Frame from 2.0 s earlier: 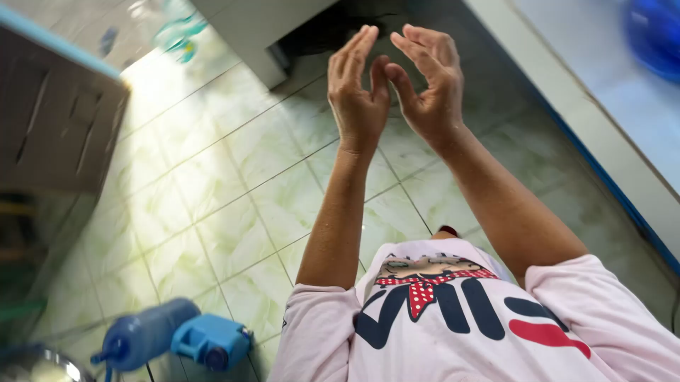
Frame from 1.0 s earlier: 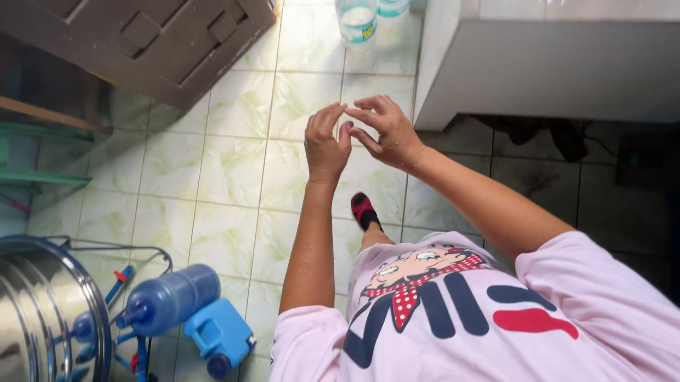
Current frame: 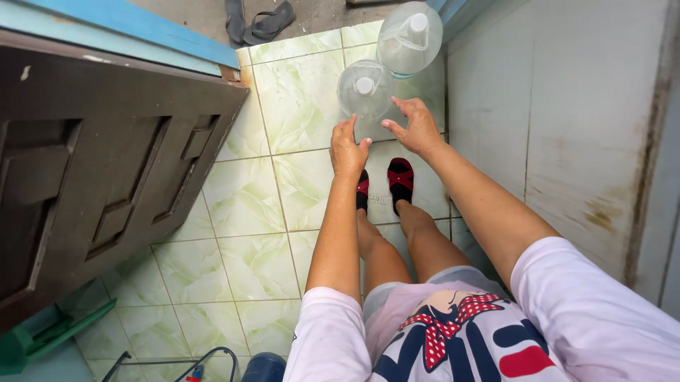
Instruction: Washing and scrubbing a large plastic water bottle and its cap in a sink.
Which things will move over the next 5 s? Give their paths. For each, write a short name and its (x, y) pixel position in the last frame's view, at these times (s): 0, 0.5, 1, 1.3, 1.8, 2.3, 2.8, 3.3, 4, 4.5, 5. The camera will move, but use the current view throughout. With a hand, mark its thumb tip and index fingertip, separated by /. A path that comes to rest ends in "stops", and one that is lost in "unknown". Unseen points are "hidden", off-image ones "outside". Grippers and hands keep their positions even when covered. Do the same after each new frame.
large clear plastic water bottle: (365, 91) (364, 102) (397, 151) outside outside outside outside outside outside outside outside
left hand: (368, 140)/(353, 114) (373, 120)/(359, 90) (436, 165)/(422, 83) unknown
right hand: (383, 126)/(392, 98) (375, 92)/(385, 72) (464, 131)/(453, 118) outside outside outside outside outside outside outside outside

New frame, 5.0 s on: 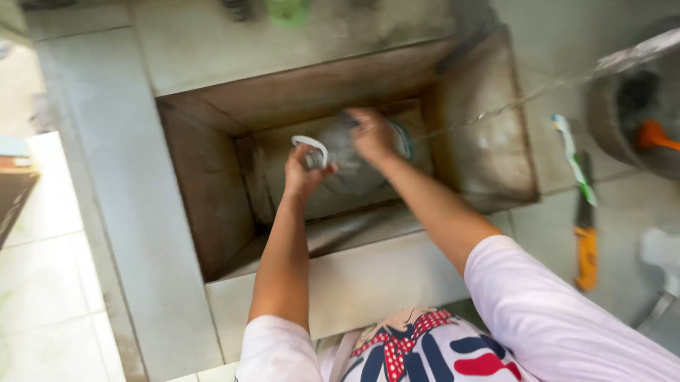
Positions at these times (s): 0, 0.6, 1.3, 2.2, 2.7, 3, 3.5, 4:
large clear plastic water bottle: (354, 154) (337, 174) (419, 161) (440, 158) (378, 141) (350, 145) (321, 152) (329, 180)
steel wool scrubber: (352, 120) (352, 138) (576, 86) (554, 72) stops
dark scouring pad: hidden hidden hidden (603, 93) (506, 78) (391, 102) (370, 100) (325, 122)
left hand: (310, 145)/(311, 145) (311, 158)/(300, 161) (423, 136)/(411, 104) (438, 139)/(434, 111) (341, 111)/(328, 106) (278, 129)/(272, 121) (247, 145)/(235, 124) (308, 152)/(290, 136)
right hand: (356, 127)/(350, 110) (342, 134)/(344, 134) (627, 56)/(610, 57) (612, 106)/(623, 81) (511, 103)/(517, 59) (389, 97)/(384, 90) (364, 95)/(363, 84) (314, 123)/(311, 110)

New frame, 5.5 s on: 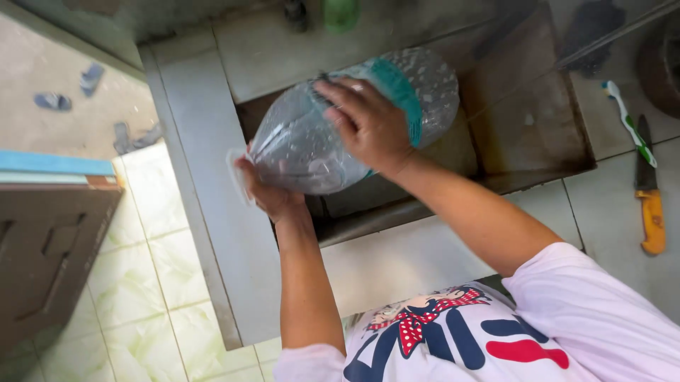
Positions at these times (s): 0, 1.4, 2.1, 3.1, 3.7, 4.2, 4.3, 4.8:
large clear plastic water bottle: (351, 122) (356, 95) (373, 74) (350, 51) (336, 51) (335, 54) (351, 45) (334, 44)
dark scouring pad: (327, 87) (463, 12) (344, 26) outside outside outside (299, 23) outside
left hand: (234, 163)/(252, 141) (236, 150)/(238, 102) (264, 131)/(241, 89) (230, 101)/(218, 78) (234, 117)/(244, 111) (244, 100)/(219, 68) (251, 96)/(221, 60) (205, 102)/(194, 75)
right hand: (326, 111)/(321, 84) (459, 10)/outside (359, 47)/(352, 13) outside outside outside (273, 42)/(264, 0) outside

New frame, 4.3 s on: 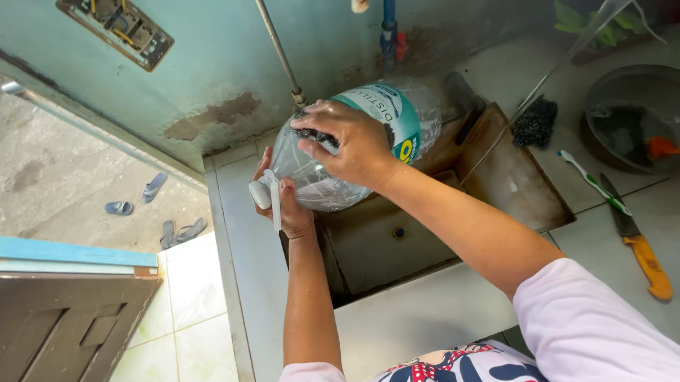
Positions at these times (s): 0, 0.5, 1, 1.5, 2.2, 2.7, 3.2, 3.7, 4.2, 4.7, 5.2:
large clear plastic water bottle: (351, 143) (341, 144) (338, 149) (346, 155) (349, 154) (361, 184) (467, 175) (517, 181) (495, 192) (472, 187) (384, 209)
dark scouring pad: (317, 134) (441, 98) (382, 92) (404, 94) (434, 91) (420, 135) (550, 147) (599, 110) (625, 133) stops
orange scrub brush: (663, 147) (663, 147) (663, 147) (663, 147) (663, 147) (663, 147) (663, 147) (663, 147) outside (652, 115) (429, 191)
left hand: (285, 179)/(266, 159) (252, 187)/(245, 172) (254, 194)/(249, 173) (268, 197)/(253, 168) (258, 198)/(272, 179) (260, 195)/(270, 176) (462, 149)/(456, 127) (529, 157)/(508, 131) (496, 176)/(479, 152) (419, 159)/(429, 151) (327, 196)/(338, 186)
right hand: (300, 145)/(295, 124) (423, 95)/(438, 82) (375, 97)/(367, 86) (395, 91)/(394, 82) (417, 95)/(419, 86) (425, 130)/(415, 128) (537, 131)/(528, 128) (586, 98)/(583, 93) (651, 140)/(673, 135) (654, 126)/(659, 118) (421, 190)/(419, 186)

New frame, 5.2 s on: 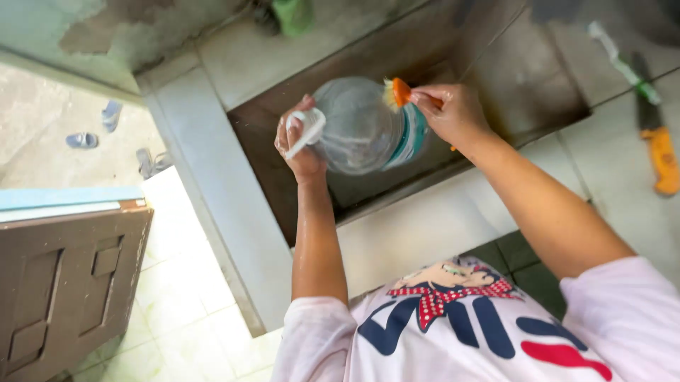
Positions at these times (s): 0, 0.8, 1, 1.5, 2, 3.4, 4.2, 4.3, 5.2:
large clear plastic water bottle: (361, 125) (300, 61) (299, 63) (297, 58) (303, 48) (297, 47) (278, 55) (276, 46) (295, 46)
orange scrub brush: (414, 99) (266, 127) (337, 35) (326, 40) (301, 72) (276, 127) (254, 74) (265, 37) (256, 32)
left hand: (289, 117)/(302, 102) (185, 158)/(200, 126) (190, 156)/(206, 124) (197, 143)/(210, 124) (226, 130)/(225, 117) (204, 115)/(208, 126) (188, 127)/(189, 122) (195, 128)/(194, 124) (199, 114)/(200, 120)
right hand: (405, 97)/(403, 92) (287, 133)/(267, 123) (347, 60)/(325, 44) (332, 71)/(310, 57) (301, 97)/(287, 82) (285, 150)/(258, 137) (263, 100)/(234, 83) (264, 58)/(244, 42) (271, 60)/(242, 39)

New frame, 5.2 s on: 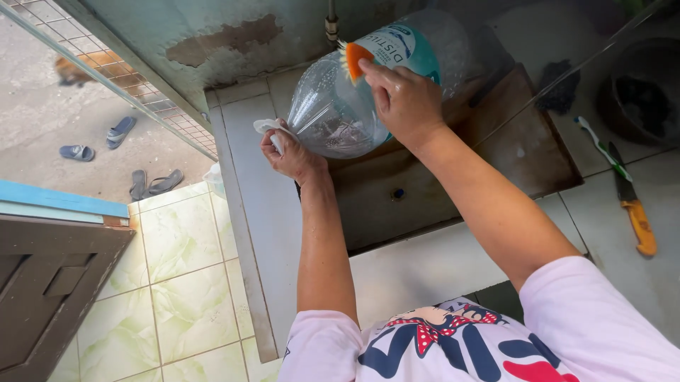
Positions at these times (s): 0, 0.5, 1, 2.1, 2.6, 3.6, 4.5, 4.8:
orange scrub brush: (363, 66) (407, 75) (403, 82) (381, 71) (395, 86) (398, 122) (321, 122) (440, 86)
left hand: (277, 125)/(273, 130) (288, 131)/(276, 123) (289, 123)/(286, 123) (278, 121)/(273, 130) (272, 122)/(268, 129) (279, 110)/(270, 117) (287, 114)/(278, 121) (276, 106)/(270, 120)
right hand: (375, 85)/(363, 64) (415, 93)/(410, 73) (416, 103)/(410, 87) (392, 88)/(382, 69) (406, 102)/(397, 82) (409, 141)/(400, 123) (344, 143)/(323, 121) (445, 109)/(439, 99)

